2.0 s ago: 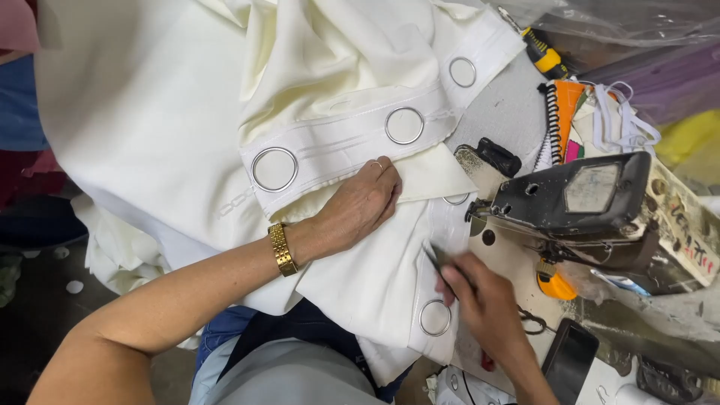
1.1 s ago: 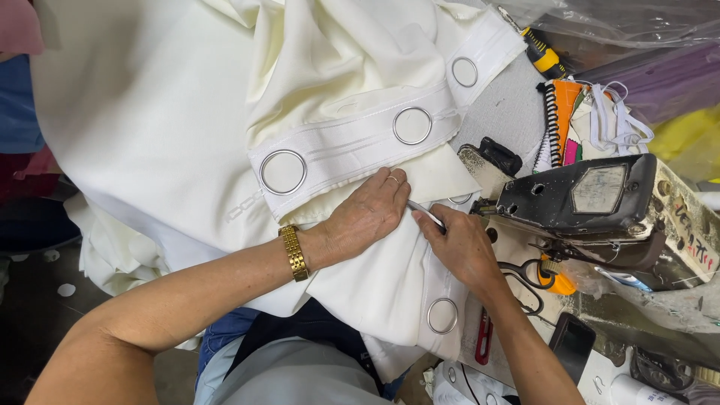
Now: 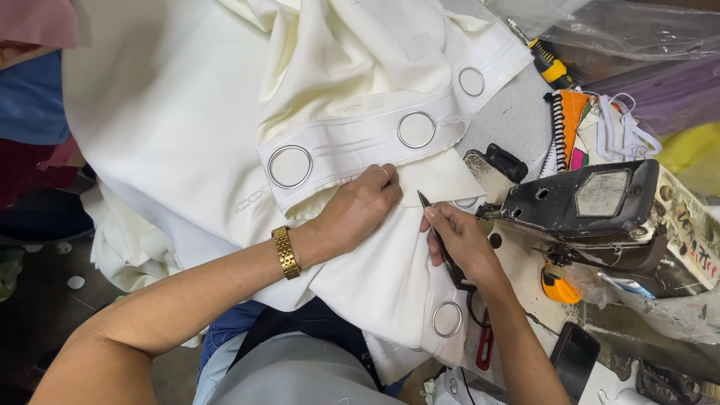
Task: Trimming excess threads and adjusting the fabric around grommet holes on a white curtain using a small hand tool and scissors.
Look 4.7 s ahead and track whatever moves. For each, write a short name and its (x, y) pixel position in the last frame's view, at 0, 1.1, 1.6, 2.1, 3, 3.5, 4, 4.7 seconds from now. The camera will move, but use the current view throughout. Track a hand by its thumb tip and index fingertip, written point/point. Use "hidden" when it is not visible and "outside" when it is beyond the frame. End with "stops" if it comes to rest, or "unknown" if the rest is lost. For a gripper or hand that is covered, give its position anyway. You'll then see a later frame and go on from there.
white curtain with metal grommets: (338, 161) (342, 164) (338, 167) (336, 176) (298, 176) (262, 200) (282, 179) (310, 168)
black metal scissors: (452, 264) (469, 248) (463, 253) (462, 256) (444, 249) (440, 252) (439, 251) (458, 243)
left hand: (390, 197)/(393, 196) (397, 203)/(403, 189) (382, 192)/(384, 190) (323, 179)/(334, 195) (271, 182)/(264, 130) (170, 164)/(85, 109) outside (375, 203)/(378, 196)
right hand: (430, 208)/(423, 230) (417, 218)/(422, 236) (425, 215)/(423, 238) (420, 214)/(421, 238) (395, 217)/(404, 193) (393, 220)/(399, 191) (392, 222)/(401, 189) (421, 207)/(413, 222)

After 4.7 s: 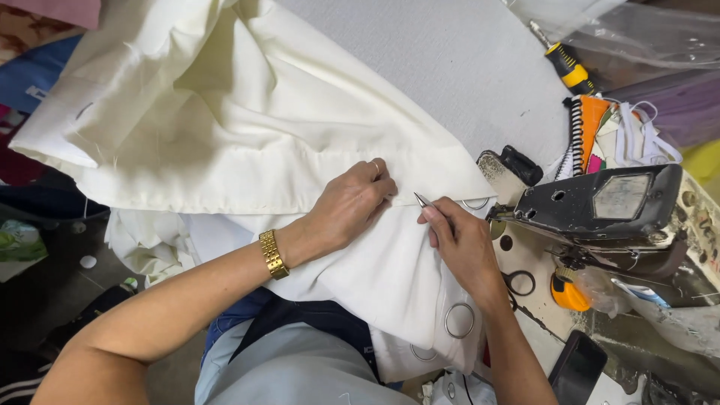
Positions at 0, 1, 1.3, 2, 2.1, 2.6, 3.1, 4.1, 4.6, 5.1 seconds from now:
white curtain with metal grommets: (321, 163) (320, 165) (319, 163) (304, 167) (299, 167) (259, 183) (277, 176) (262, 170) (260, 169) (272, 172)
black metal scissors: (465, 245) (469, 242) (459, 242) (456, 252) (455, 248) (429, 255) (395, 225) (405, 251) (399, 239) (430, 225)
left hand: (383, 201)/(387, 194) (391, 198)/(392, 190) (325, 164)/(332, 134) (390, 197)/(393, 193) (373, 206)/(384, 202) (260, 219)/(261, 201) (308, 204)/(311, 201) (296, 197)/(302, 197) (274, 167)/(283, 166) (258, 145)/(262, 134)
right hand: (430, 207)/(420, 222) (412, 207)/(419, 227) (416, 214)/(419, 231) (419, 212)/(421, 235) (420, 211)/(422, 235) (384, 232)/(388, 246) (349, 202)/(356, 220) (360, 213)/(367, 237) (358, 203)/(359, 223) (398, 182)/(395, 206)

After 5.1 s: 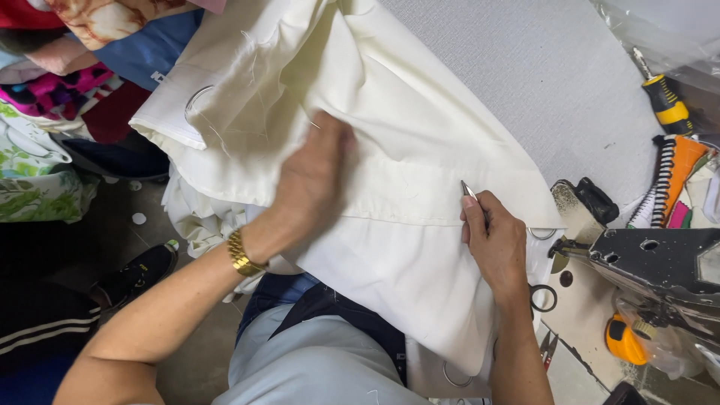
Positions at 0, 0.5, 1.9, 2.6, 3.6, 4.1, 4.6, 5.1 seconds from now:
black metal scissors: (498, 247) (498, 243) (501, 275) (493, 276) (508, 253) (508, 247) (501, 254) (493, 246)
left hand: (346, 143)/(352, 132) (396, 212)/(391, 210) (417, 213)/(427, 220) (415, 211)/(426, 219) (415, 213)/(414, 207) (419, 213)/(435, 200) (402, 199)/(415, 186) (404, 208)/(407, 208)
right hand: (472, 198)/(463, 221) (471, 196)/(465, 221) (443, 236)/(440, 240) (442, 233)/(437, 238) (456, 228)/(459, 232) (463, 213)/(465, 223) (450, 225)/(454, 231) (441, 221)/(444, 229)

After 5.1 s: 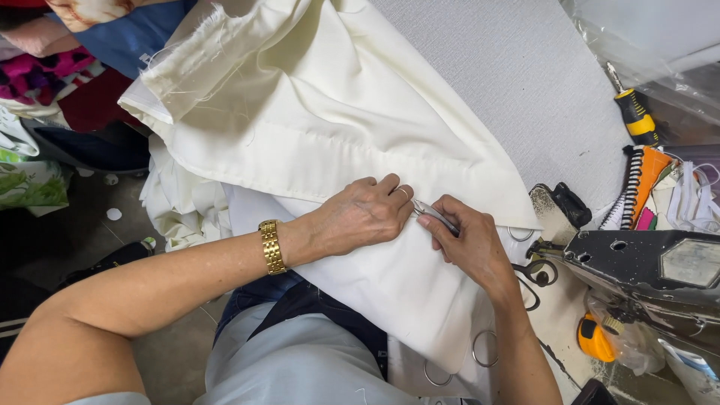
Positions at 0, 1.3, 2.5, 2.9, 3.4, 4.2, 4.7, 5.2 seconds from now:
white curtain with metal grommets: (349, 166) (339, 165) (340, 166) (339, 166) (332, 166) (337, 165) (334, 167) (357, 163)
black metal scissors: (475, 244) (465, 243) (449, 251) (457, 235) (442, 248) (440, 249) (460, 251) (480, 246)
left hand: (390, 205)/(392, 205) (382, 196)/(382, 186) (384, 194)/(386, 192) (376, 193)/(380, 192) (348, 151)/(362, 111) (370, 191)/(378, 194) (380, 200)/(393, 189) (395, 242)/(350, 252)
right hand: (425, 219)/(428, 227) (415, 218)/(419, 234) (423, 187)/(418, 208) (398, 220)/(403, 229) (423, 182)/(415, 205) (413, 186)/(408, 210) (435, 189)/(430, 211) (460, 184)/(454, 205)

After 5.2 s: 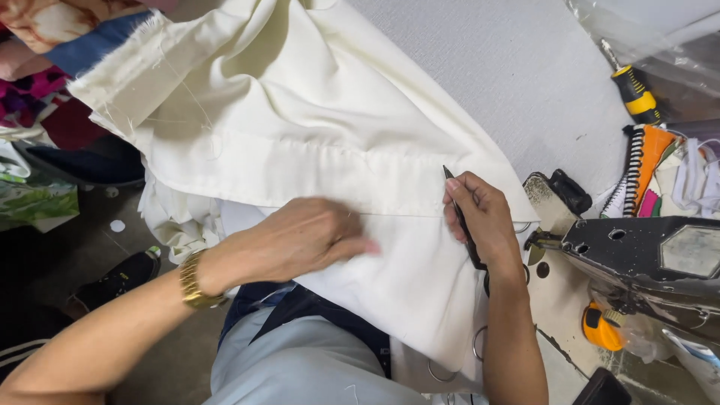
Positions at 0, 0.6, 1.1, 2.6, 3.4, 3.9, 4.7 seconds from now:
white curtain with metal grommets: (338, 166) (359, 164) (353, 166) (358, 165) (347, 167) (319, 172) (332, 168)
black metal scissors: (472, 242) (478, 246) (483, 247) (487, 246) (481, 245) stops
left hand: (379, 246)/(337, 257) (396, 227)/(393, 223) (418, 211)/(419, 209) (440, 210)/(440, 201) (432, 210)/(437, 200) (338, 258)/(343, 197) (347, 205)/(360, 197)
right hand: (449, 180)/(444, 202) (454, 180)/(448, 202) (462, 178)/(454, 201) (467, 178)/(459, 197) (462, 181)/(456, 197) (461, 176)/(461, 200) (460, 177)/(453, 199)

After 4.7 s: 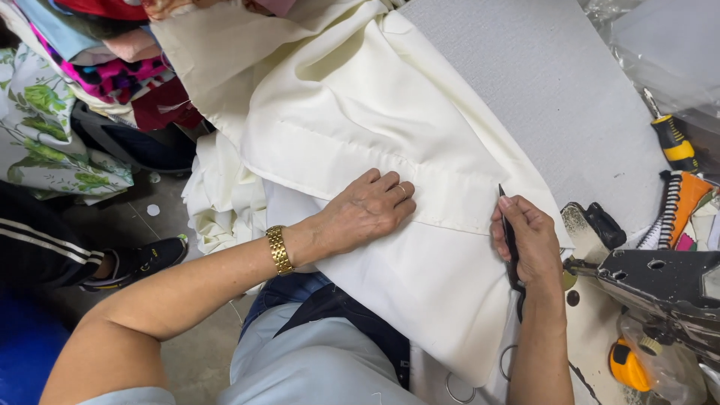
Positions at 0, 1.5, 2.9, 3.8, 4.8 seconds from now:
white curtain with metal grommets: (382, 174) (384, 175) (396, 175) (408, 172) (406, 173)
black metal scissors: (514, 264) (494, 259) (497, 260) (516, 261) (504, 268)
left hand: (391, 211)/(404, 204) (410, 212)/(423, 205) (421, 209)/(433, 200) (456, 210)/(447, 208) (465, 266)/(484, 218)
right hand: (501, 197)/(492, 217) (465, 198)/(462, 220) (471, 195)/(465, 217) (494, 197)/(486, 216) (485, 204)/(476, 227)

